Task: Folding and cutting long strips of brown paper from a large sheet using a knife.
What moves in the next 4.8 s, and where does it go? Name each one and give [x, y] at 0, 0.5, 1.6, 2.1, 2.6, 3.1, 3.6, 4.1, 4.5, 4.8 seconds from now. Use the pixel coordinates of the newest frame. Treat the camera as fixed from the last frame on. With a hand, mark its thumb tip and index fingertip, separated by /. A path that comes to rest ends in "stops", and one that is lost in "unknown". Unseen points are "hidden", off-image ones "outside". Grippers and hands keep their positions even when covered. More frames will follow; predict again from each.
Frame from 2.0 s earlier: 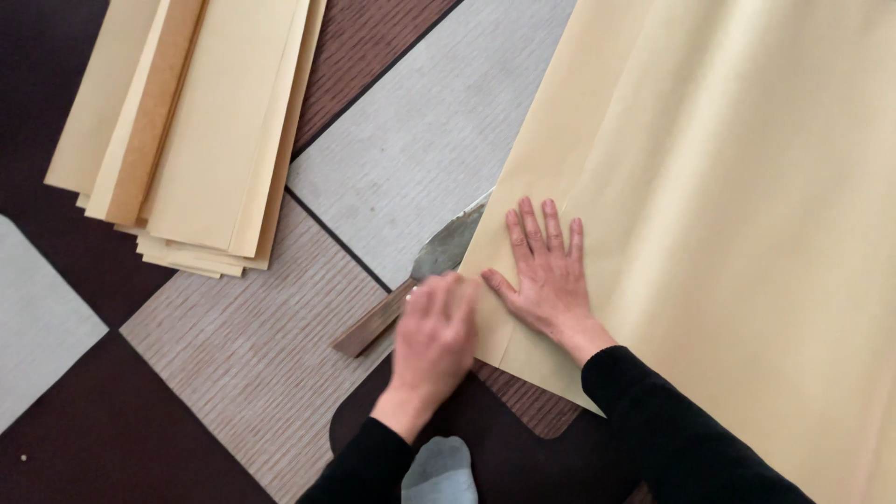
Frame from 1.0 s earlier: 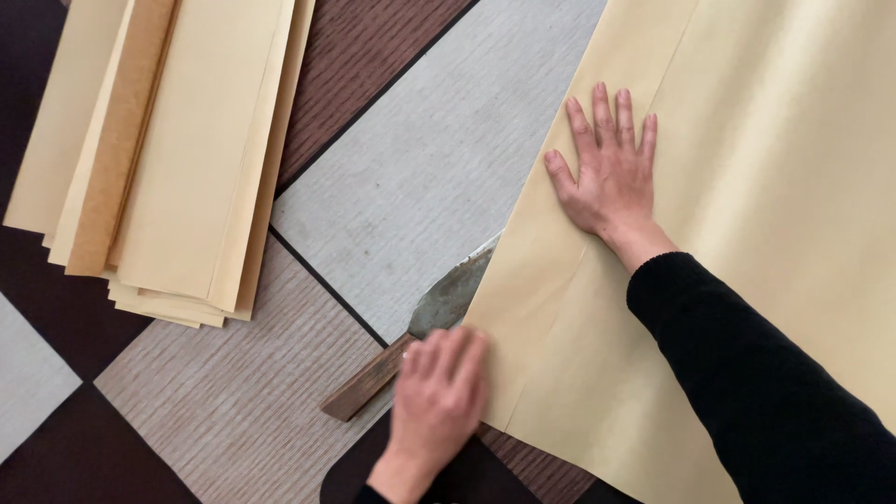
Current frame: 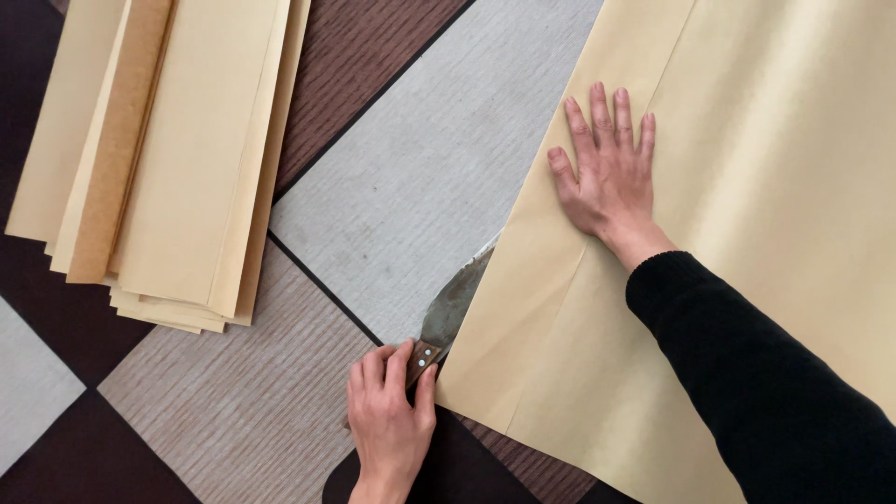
wooden-handled knife: [445, 315] [456, 284] [495, 181] [503, 180] [505, 156] [520, 116] [539, 62] [556, 15] outside outside
left hand: [431, 370]/[410, 342] [443, 339]/[423, 311] [482, 236]/[461, 212] [489, 232]/[472, 204] [492, 205]/[473, 177] [511, 162]/[492, 137] [528, 111]/[508, 85] [544, 67]/[525, 42] [548, 28]/[536, 10] [552, 10]/outside
right hand: [553, 151]/[574, 99] [552, 150]/[578, 97] [548, 151]/[588, 92] [547, 149]/[590, 86] [541, 151]/[588, 80] [539, 150]/[586, 81] [537, 151]/[580, 83] [533, 153]/[578, 80] [533, 148]/[582, 72] [531, 148]/[581, 72]

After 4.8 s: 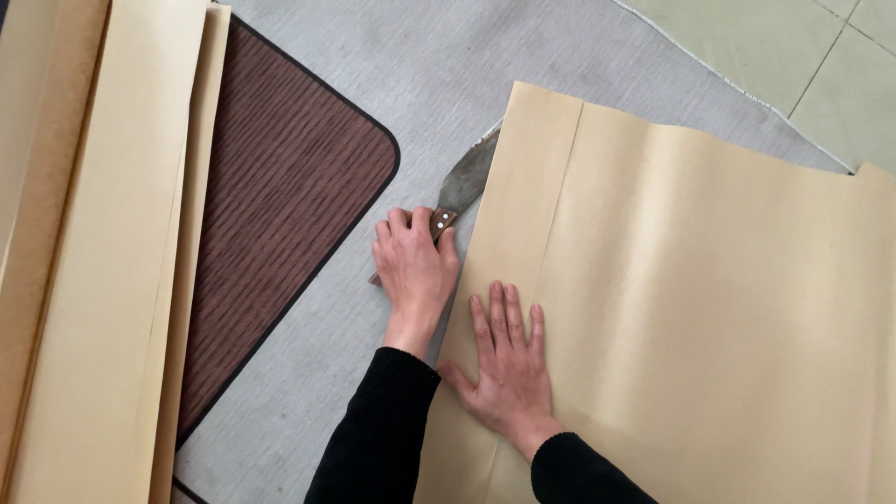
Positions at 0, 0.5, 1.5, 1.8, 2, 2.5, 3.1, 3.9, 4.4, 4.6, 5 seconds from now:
wooden-handled knife: [462, 186] [469, 156] [363, 313] stops
long brown paper strip: [497, 280] [497, 280] [497, 280] [497, 280] [497, 280] [447, 296] [374, 381] [74, 443] [99, 365] [37, 453] [37, 453]
left hand: [447, 235]/[433, 220] [453, 201]/[440, 188] [324, 476]/[258, 440] outside outside outside outside outside outside outside outside
right hand: [441, 364]/[478, 295] [442, 361]/[476, 295] [475, 370]/[491, 364] [491, 418]/[496, 355] [516, 443]/[516, 370] [480, 465]/[493, 442] [411, 427]/[420, 368] outside/[157, 453] outside outside/[332, 503] outside/[507, 459]

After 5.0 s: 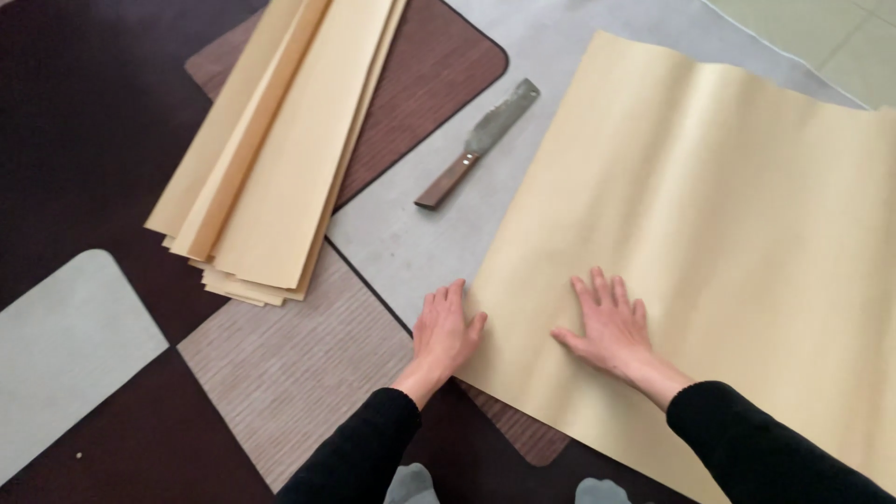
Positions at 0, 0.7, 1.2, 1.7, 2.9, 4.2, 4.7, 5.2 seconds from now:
large brown paper sheet: [693, 266] [714, 242] [721, 259] [712, 264] [703, 289] [761, 302] [770, 321] [783, 326]
left hand: [479, 319]/[460, 283] [496, 335]/[502, 289] [542, 354]/[542, 315] [504, 347]/[524, 307] [502, 362]/[521, 321] [495, 381]/[512, 335] [490, 382]/[506, 339] [493, 378]/[505, 337]
right hand: [556, 330]/[576, 280] [545, 315]/[558, 269] [559, 288]/[571, 309] [566, 299]/[576, 313] [578, 311]/[583, 320] [561, 324]/[570, 334] [560, 322]/[572, 333] [515, 362]/[510, 333]

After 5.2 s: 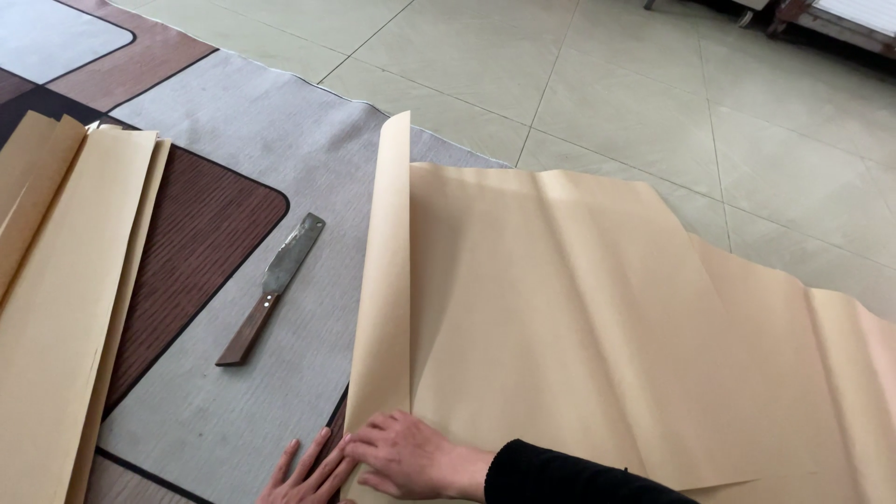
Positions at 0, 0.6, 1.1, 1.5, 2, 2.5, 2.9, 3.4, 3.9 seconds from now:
large brown paper sheet: [560, 343] [541, 313] [491, 316] [482, 324] [484, 328] [487, 337] [490, 346] [490, 340] [488, 334]
left hand: [356, 500]/[354, 449] [361, 497]/[360, 441] outside/[359, 456] outside/[360, 460] outside/[359, 460] [346, 498]/[358, 448] outside/[364, 495] outside outside/[355, 478]
right hand: [362, 474]/[350, 443] [366, 483]/[348, 437] [368, 468]/[349, 439] [362, 455]/[346, 431] [367, 459]/[350, 436] [375, 449]/[350, 428] [378, 451]/[349, 430] [377, 467]/[351, 440] [371, 466]/[345, 444]

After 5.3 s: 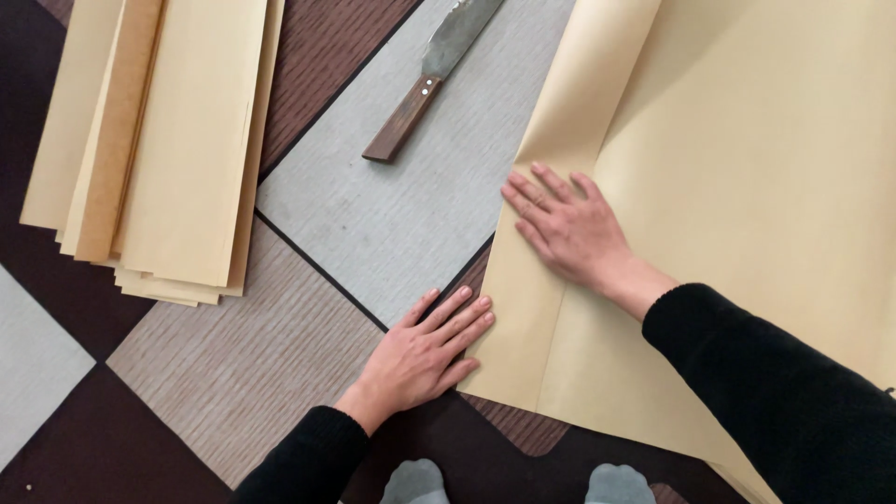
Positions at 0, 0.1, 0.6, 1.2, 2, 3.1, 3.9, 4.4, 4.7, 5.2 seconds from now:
left hand: [479, 363]/[494, 314] [478, 362]/[493, 311] [480, 361]/[492, 306] [531, 195]/[539, 145] [510, 194]/[527, 143] [515, 190]/[529, 139] [513, 189]/[526, 141] [511, 189]/[525, 140] [509, 193]/[524, 142] [511, 201]/[522, 154]
right hand: [516, 221]/[501, 186] [520, 202]/[508, 166] [534, 123]/[532, 86] [535, 100]/[529, 65] [539, 43]/[532, 12] [536, 9]/outside outside outside [520, 1]/outside [505, 125]/[513, 81]

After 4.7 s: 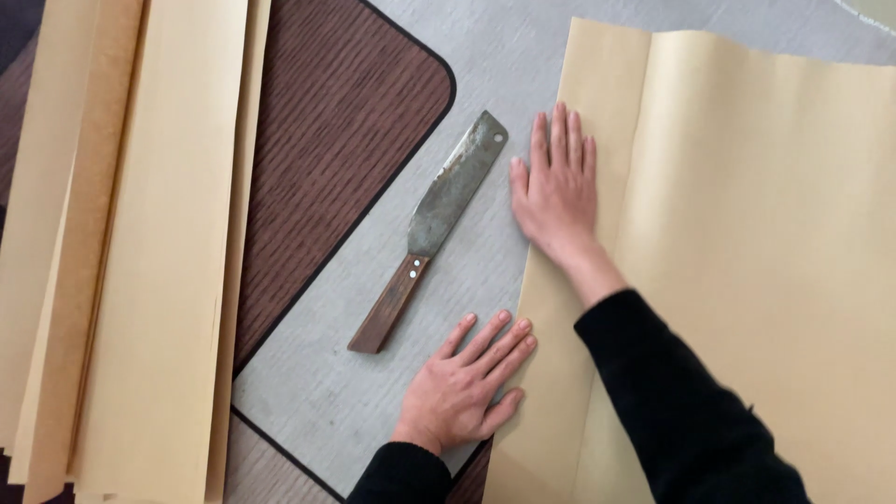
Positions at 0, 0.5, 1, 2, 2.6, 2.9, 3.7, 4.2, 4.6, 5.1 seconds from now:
wooden-handled knife: [428, 232] [428, 232] [428, 232] [428, 232] [362, 435] [358, 493] outside outside outside outside
left hand: [519, 391]/[533, 332] [521, 398]/[531, 342] [516, 433]/[528, 382] [429, 337]/[411, 281] outside/[332, 466] outside outside outside outside outside
right hand: [516, 160]/[544, 114] [508, 297]/[514, 249] [539, 388]/[549, 338] [517, 447]/[527, 390] [517, 448]/[525, 394] [510, 460]/[510, 410] [500, 470]/[502, 411] [490, 485]/[500, 407] [483, 493]/[498, 407] [480, 492]/[499, 403]

